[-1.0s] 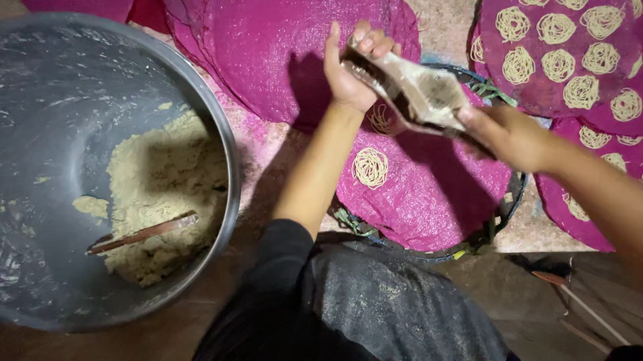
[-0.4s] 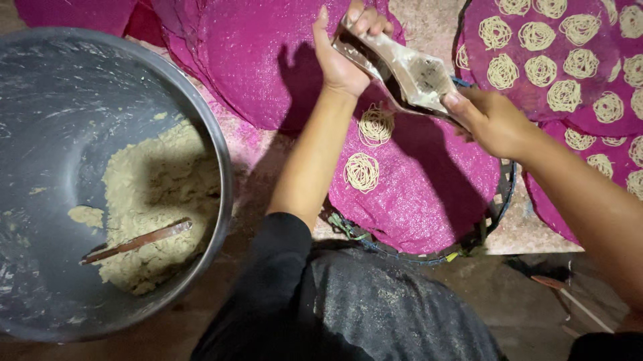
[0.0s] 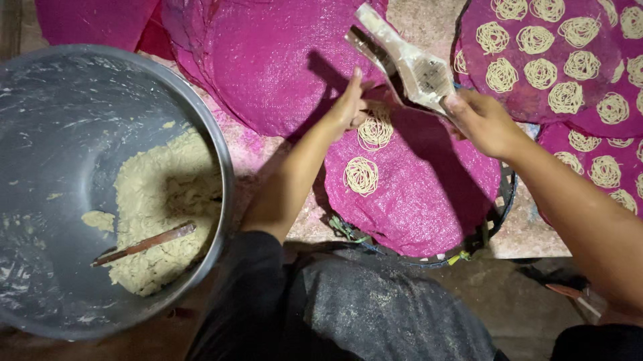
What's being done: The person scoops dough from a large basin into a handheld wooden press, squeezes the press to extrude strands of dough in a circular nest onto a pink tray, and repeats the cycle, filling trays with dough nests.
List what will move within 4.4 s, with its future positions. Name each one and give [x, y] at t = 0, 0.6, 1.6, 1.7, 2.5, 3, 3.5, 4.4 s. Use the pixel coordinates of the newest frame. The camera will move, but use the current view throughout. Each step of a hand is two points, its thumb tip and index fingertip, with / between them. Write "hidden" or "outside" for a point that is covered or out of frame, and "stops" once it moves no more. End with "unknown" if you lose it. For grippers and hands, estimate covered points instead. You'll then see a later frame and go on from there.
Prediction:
wooden dough press: [414, 72] [451, 85] [452, 65] [452, 67] [502, 66] [425, 136] [421, 127] [454, 115]
left hand: [359, 65]/[371, 79] outside/[394, 22] outside/[410, 11] [392, 12]/[427, 32] [407, 97]/[420, 76] [348, 65]/[377, 88] [342, 68]/[366, 90] [405, 121]/[410, 107]
right hand: [448, 95]/[444, 115] [489, 101]/[485, 126] [483, 83]/[489, 96] [482, 84]/[482, 104] [527, 107]/[506, 126] [468, 158]/[463, 169] [458, 148]/[461, 150] [485, 147]/[476, 156]

